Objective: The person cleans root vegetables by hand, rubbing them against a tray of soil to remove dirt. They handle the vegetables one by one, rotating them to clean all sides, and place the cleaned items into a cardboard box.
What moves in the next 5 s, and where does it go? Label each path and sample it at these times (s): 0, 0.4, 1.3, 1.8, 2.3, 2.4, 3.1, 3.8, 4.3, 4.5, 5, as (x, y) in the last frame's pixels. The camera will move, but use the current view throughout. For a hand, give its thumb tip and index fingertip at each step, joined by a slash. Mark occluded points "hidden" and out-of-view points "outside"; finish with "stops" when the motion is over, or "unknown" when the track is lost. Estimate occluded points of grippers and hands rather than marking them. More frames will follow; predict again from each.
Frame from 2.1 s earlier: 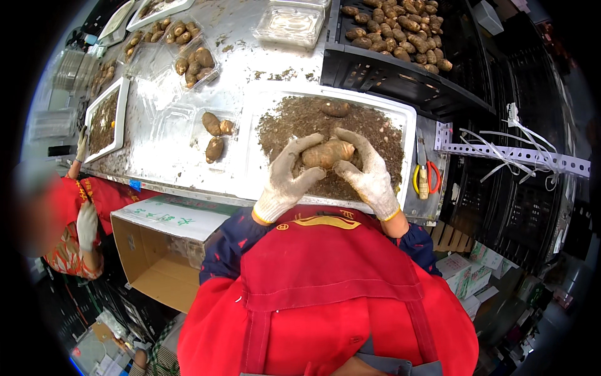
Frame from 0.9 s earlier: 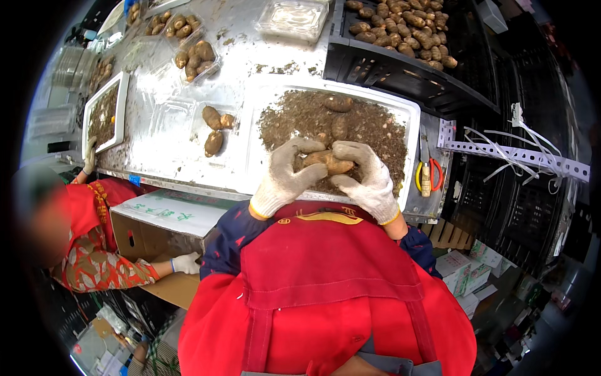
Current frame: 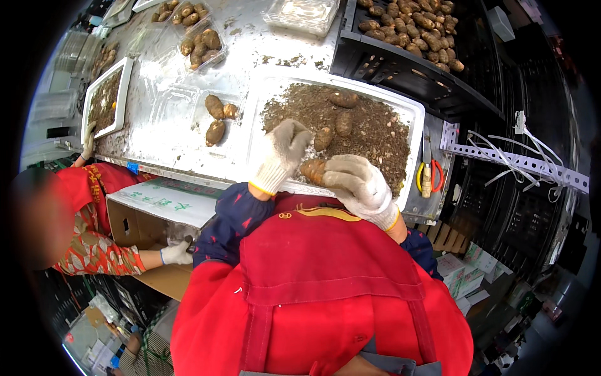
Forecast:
elongated brown taro root: (317, 171) (330, 158) (326, 145) (332, 141) (332, 143) (330, 143) (325, 151) (264, 133) (228, 124) stops
short dark taro root: (344, 123) (344, 123) (344, 123) (344, 123) (344, 123) (344, 123) (344, 123) (344, 125) (342, 129) (334, 141) (333, 152)
left hand: (306, 142)/(306, 133) (304, 132)/(330, 141) (299, 138)/(321, 125) (317, 145)/(317, 121) (324, 158)/(318, 125) (323, 158)/(316, 124) (321, 158)/(312, 123) (255, 120)/(252, 107) (315, 135)/(324, 133) (311, 131)/(330, 142) (316, 133)/(335, 153)
right hand: (335, 183)/(330, 173) (334, 175)/(345, 148) (339, 155)/(343, 135) (344, 148)/(350, 124) (345, 155)/(348, 125) (347, 155)/(350, 125) (339, 154)/(334, 141) (347, 138)/(353, 124) (335, 139)/(344, 117) (326, 153)/(340, 125) (339, 141)/(338, 130)

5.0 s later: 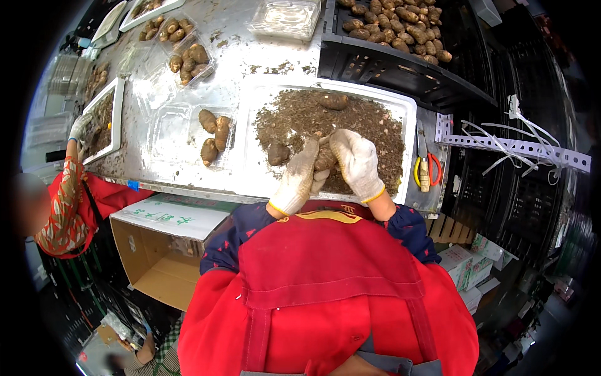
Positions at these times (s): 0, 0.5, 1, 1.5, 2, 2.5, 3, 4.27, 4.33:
short dark taro root: (324, 156) (322, 155) (319, 158) (318, 165) (316, 165) (315, 165) (312, 165) hidden hidden
oval brown taro root: (332, 101) (332, 101) (332, 101) (332, 101) (332, 101) (332, 101) (332, 101) (326, 114) (327, 116)
left hand: (308, 138)/(329, 156) (309, 137)/(325, 145) (303, 140)/(324, 148) (303, 143)/(321, 162) (297, 136)/(324, 156) (301, 142)/(322, 164) (298, 149)/(319, 157) (299, 142)/(317, 152) (301, 142)/(319, 153)
right hand: (331, 144)/(329, 134) (333, 153)/(328, 138) (333, 156)/(326, 144) (329, 162)/(324, 153) (332, 169)/(322, 153) (327, 168)/(317, 153) (325, 174)/(317, 150) (331, 129)/(333, 105) (331, 132)/(332, 106)

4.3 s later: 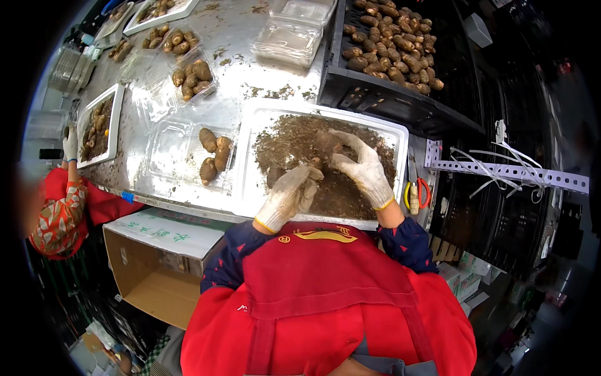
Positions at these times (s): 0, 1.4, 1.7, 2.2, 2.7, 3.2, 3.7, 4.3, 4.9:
oval brown taro root: (327, 143) (323, 162) (323, 164) (320, 167) (320, 170) (325, 168) (317, 165) (324, 168) (312, 167)
left hand: (302, 167)/(318, 178) (308, 162)/(311, 152) (305, 163)/(308, 158) (305, 162)/(309, 155) (303, 168)/(308, 158) (318, 170)/(316, 154) (305, 176)/(307, 149) (317, 179)/(313, 150) (292, 159)/(320, 152)
right hand: (331, 159)/(332, 134) (326, 180)/(333, 146) (328, 180)/(329, 149) (326, 184)/(326, 157) (327, 187)/(325, 157) (332, 180)/(337, 150) (332, 186)/(335, 151) (328, 182)/(338, 151) (328, 184)/(332, 161)

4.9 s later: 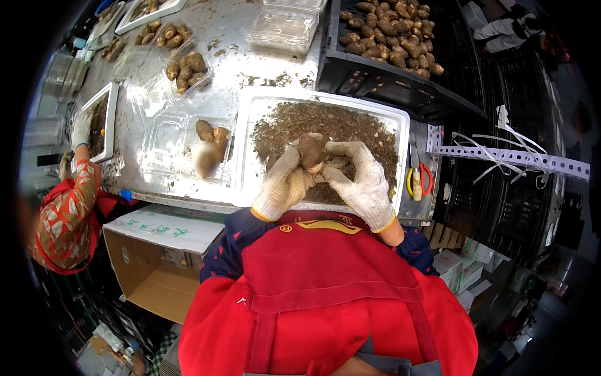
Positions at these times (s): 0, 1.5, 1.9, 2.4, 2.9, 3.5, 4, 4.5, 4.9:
oval brown taro root: (312, 153) (314, 173) (311, 170) (309, 171) (319, 169) (321, 176) (315, 171) (319, 182) (329, 176)
left hand: (291, 146)/(319, 138) (303, 152)/(327, 162) (298, 151)/(322, 165) (300, 153)/(325, 152) (305, 153)/(323, 164) (315, 184)/(316, 165) (297, 147)/(318, 162) (319, 163)/(320, 159) (348, 159)/(344, 140)
right hand: (329, 171)/(333, 147) (325, 174)/(322, 155) (319, 178)/(323, 152) (331, 169)/(327, 158) (320, 178)/(324, 148) (334, 173)/(331, 157) (343, 165)/(338, 156) (327, 169)/(325, 147) (355, 151)/(339, 148)

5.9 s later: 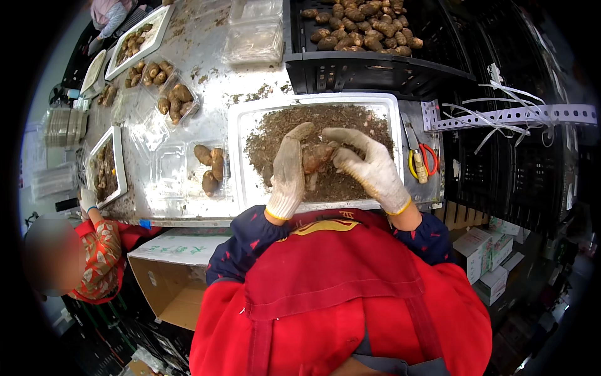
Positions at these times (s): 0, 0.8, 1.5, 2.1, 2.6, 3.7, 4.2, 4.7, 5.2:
oval brown taro root: (317, 156) (315, 161) (313, 168) (322, 155) (323, 158) (322, 163) (321, 176) (317, 176) (315, 177)
left hand: (293, 135)/(308, 126) (301, 146)/(312, 136) (320, 175)/(320, 165) (308, 148)/(316, 139) (302, 148)/(322, 144) (321, 180)/(313, 149) (315, 190)/(315, 161) (312, 190)/(313, 161) (311, 191)/(312, 168)
right hand: (334, 153)/(327, 132) (334, 157)/(326, 146) (332, 162)/(326, 154) (331, 160)/(329, 145) (333, 160)/(331, 147) (327, 172)/(330, 145) (330, 181)/(329, 160) (345, 168)/(340, 156) (335, 176)/(328, 166)

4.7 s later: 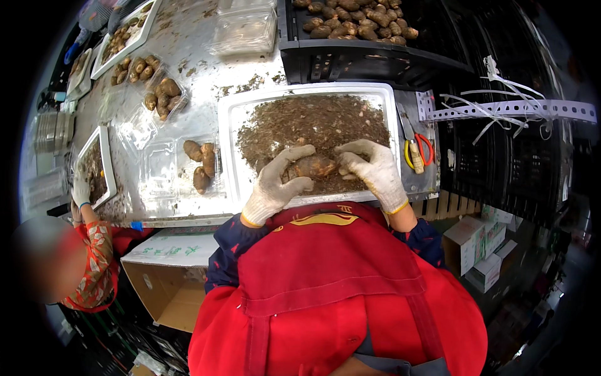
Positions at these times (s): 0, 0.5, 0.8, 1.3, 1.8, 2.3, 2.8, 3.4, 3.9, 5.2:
oval brown taro root: (315, 168) (312, 169) (316, 177) (318, 182) (312, 169) (304, 164) (311, 170) (308, 180) (310, 181) (304, 169)
left hand: (310, 183)/(310, 153) (309, 185)/(309, 160) (313, 190)/(317, 166) (311, 195)/(316, 172) (309, 181)/(309, 154) (281, 144)/(309, 139) (295, 149)/(311, 141) (297, 151)/(311, 140) (306, 157)/(313, 141) (287, 146)/(305, 148)
right hand: (343, 160)/(337, 147) (333, 168)/(325, 158) (331, 175)/(323, 163) (337, 173)/(324, 163) (335, 165)/(330, 149) (319, 174)/(321, 148) (311, 177)/(312, 154) (321, 174)/(315, 160) (321, 177)/(315, 164) (307, 173)/(306, 148)

